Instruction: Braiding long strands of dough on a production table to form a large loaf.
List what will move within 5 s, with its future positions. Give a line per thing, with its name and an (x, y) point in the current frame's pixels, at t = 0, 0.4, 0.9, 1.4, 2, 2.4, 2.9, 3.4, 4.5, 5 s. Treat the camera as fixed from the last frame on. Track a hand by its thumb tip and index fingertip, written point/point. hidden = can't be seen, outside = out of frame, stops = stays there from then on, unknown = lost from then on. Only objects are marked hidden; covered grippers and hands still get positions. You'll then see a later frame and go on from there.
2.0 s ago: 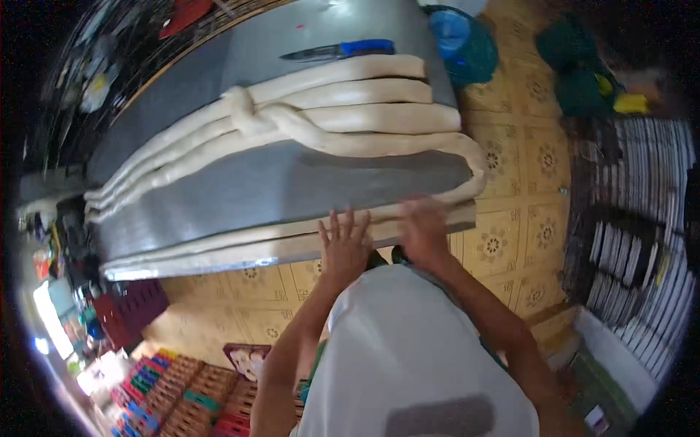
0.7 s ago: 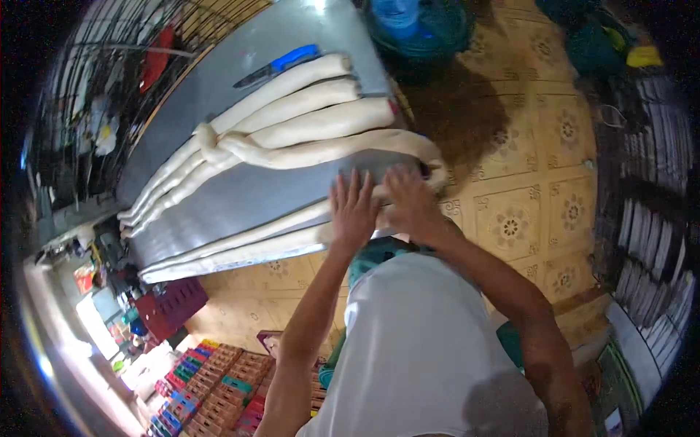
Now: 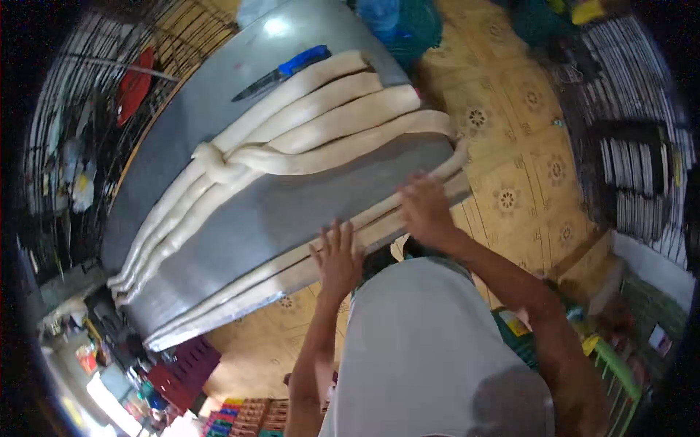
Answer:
long thin dough strip: (295, 256) (325, 240) (335, 232) (349, 222) (329, 234) (309, 237) stops
left hand: (367, 233)/(350, 208) (329, 258)/(316, 235) (416, 192)/(410, 174) (440, 180)/(435, 160) (440, 189)/(426, 168) (457, 202)/(431, 172) (446, 214)/(412, 185) (424, 224)/(392, 195) (364, 256)/(330, 230) (339, 273)/(312, 244)
right hand: (394, 206)/(387, 180) (368, 227)/(357, 210) (440, 181)/(435, 167) (456, 174)/(445, 159) (412, 140)/(406, 110) (417, 144)/(412, 111) (401, 153)/(393, 121) (378, 172)/(368, 141) (315, 208)/(301, 184) (295, 219)/(284, 197)

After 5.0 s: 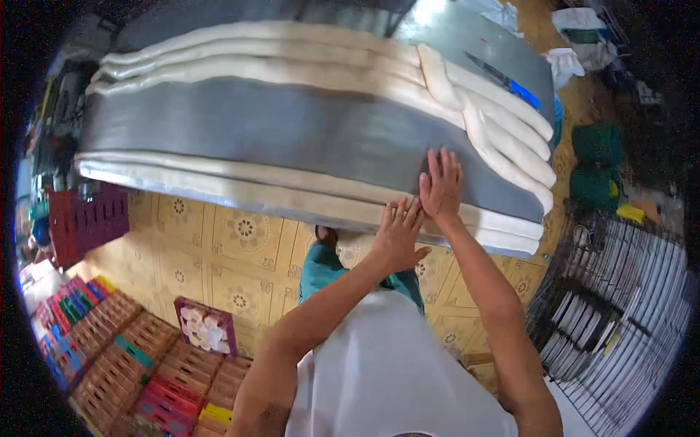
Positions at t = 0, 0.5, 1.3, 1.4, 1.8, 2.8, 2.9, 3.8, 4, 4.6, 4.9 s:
left hand: (423, 246)/(419, 205) (380, 240)/(375, 196) (331, 232)/(327, 186) (323, 230)/(320, 185) (287, 225)/(286, 180) (235, 213)/(237, 171) (229, 208)/(230, 168) (191, 199)/(188, 162) (184, 197)/(181, 160) (159, 197)/(160, 161) (153, 194)/(152, 159)
right hand: (418, 174)/(429, 150) (384, 167)/(396, 145) (335, 156)/(350, 133) (326, 160)/(336, 134) (291, 150)/(306, 126) (242, 142)/(260, 120) (234, 142)/(253, 120) (193, 140)/(207, 116) (189, 140)/(202, 118) (168, 136)/(181, 116) (153, 139)/(162, 117)

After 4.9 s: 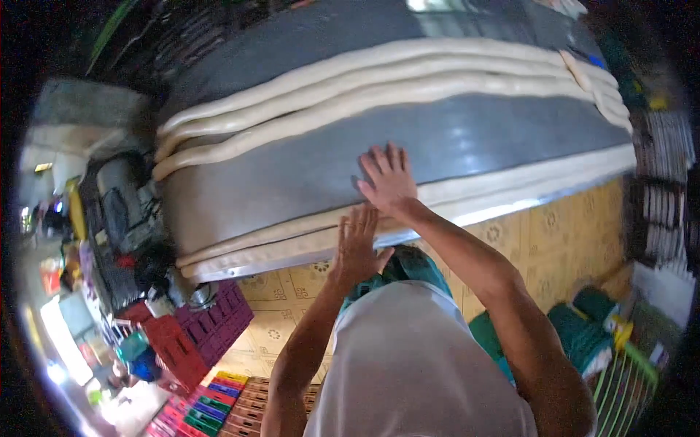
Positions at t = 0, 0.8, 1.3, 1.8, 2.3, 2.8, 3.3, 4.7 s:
left hand: (390, 247)/(368, 209) (354, 251)/(331, 216) (329, 259)/(310, 224) (313, 258)/(290, 223) (281, 263)/(260, 234) (257, 266)/(243, 237) (241, 270)/(227, 245) (213, 279)/(201, 259)
right hand: (356, 186)/(358, 156) (336, 184)/(336, 157) (310, 192)/(314, 167) (284, 203)/(285, 177) (271, 205)/(269, 181) (243, 212)/(243, 188) (227, 222)/(228, 200) (194, 233)/(195, 213)

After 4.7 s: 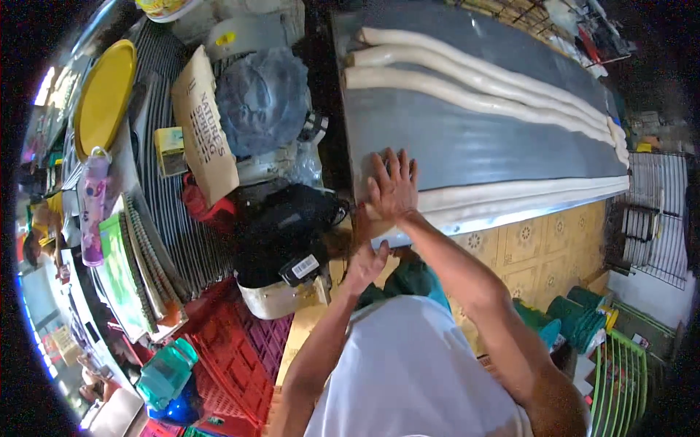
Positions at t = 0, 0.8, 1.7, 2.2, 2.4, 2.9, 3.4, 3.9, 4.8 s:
left hand: (384, 245)/(370, 217) (380, 237)/(368, 212) (508, 233)/(507, 225) (568, 235)/(566, 232) (578, 230)/(575, 227) (591, 219)/(589, 216) (615, 186)/(616, 182) (614, 193)/(617, 182) (614, 196)/(615, 183)
right hand: (368, 180)/(377, 153) (393, 197)/(398, 176) (489, 286)/(483, 285) (522, 304)/(517, 307) (531, 290)/(527, 293) (546, 280)/(544, 280) (593, 240)/(591, 238) (618, 199)/(618, 196) (612, 187)/(610, 187)

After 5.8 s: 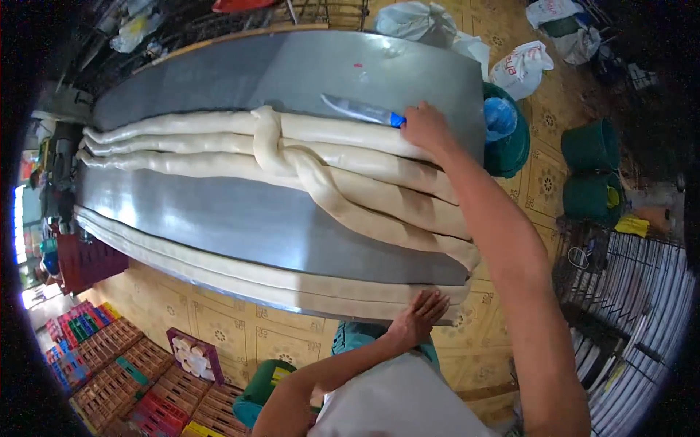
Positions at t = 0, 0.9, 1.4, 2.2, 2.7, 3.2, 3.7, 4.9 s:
blue-handled knife: (383, 117) (452, 308) (453, 311) (385, 293) (387, 298) stops
short dough rope: (350, 215) (350, 215) (350, 215) (350, 215) (353, 207) (397, 233) (261, 130) (230, 75)
long thick dough rope: (241, 167) (241, 167) (241, 167) (241, 167) (241, 167) (241, 167) (241, 167) (270, 166)
left hand: (431, 327)/(447, 304) (438, 291)/(446, 269) (439, 290)/(449, 270) (284, 214)/(268, 197) (284, 144)/(266, 146) (342, 199)/(325, 170) (121, 114)/(131, 105) (336, 269)/(337, 258)
right hand: (409, 124)/(409, 113) (444, 324)/(456, 305) (446, 319)/(460, 299) (418, 303)/(419, 284) (467, 266)/(461, 262) (461, 231)/(473, 197) (404, 10)/outside (438, 235)/(456, 217)

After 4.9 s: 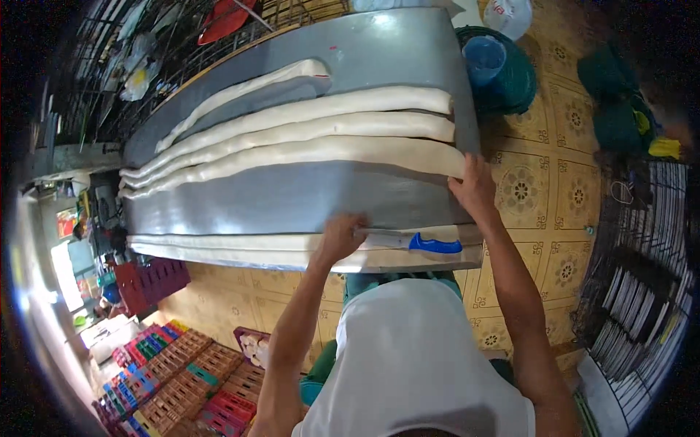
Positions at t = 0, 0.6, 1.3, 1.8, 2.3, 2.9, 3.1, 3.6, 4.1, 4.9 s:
long thick dough rope: (290, 153) (292, 153) (258, 158) (292, 145) (287, 152) (264, 154) (273, 132) (265, 106) (227, 149) (227, 149)
left hand: (363, 229)/(363, 219) (361, 229)/(354, 221) (366, 176)/(372, 174) (321, 155)/(342, 152) (325, 210)/(330, 200) (286, 216)/(289, 208) (283, 252)/(289, 237) (222, 315)/(225, 311) (202, 285)/(206, 281) (138, 194)/(141, 194)
right hand: (452, 179)/(465, 157) (446, 189)/(457, 165) (427, 249)/(424, 218) (467, 230)/(470, 193) (313, 168)/(324, 159) (304, 149)/(306, 128) (266, 166)/(266, 146) (274, 174)/(280, 154) (184, 218)/(176, 210) (149, 199)/(145, 188)

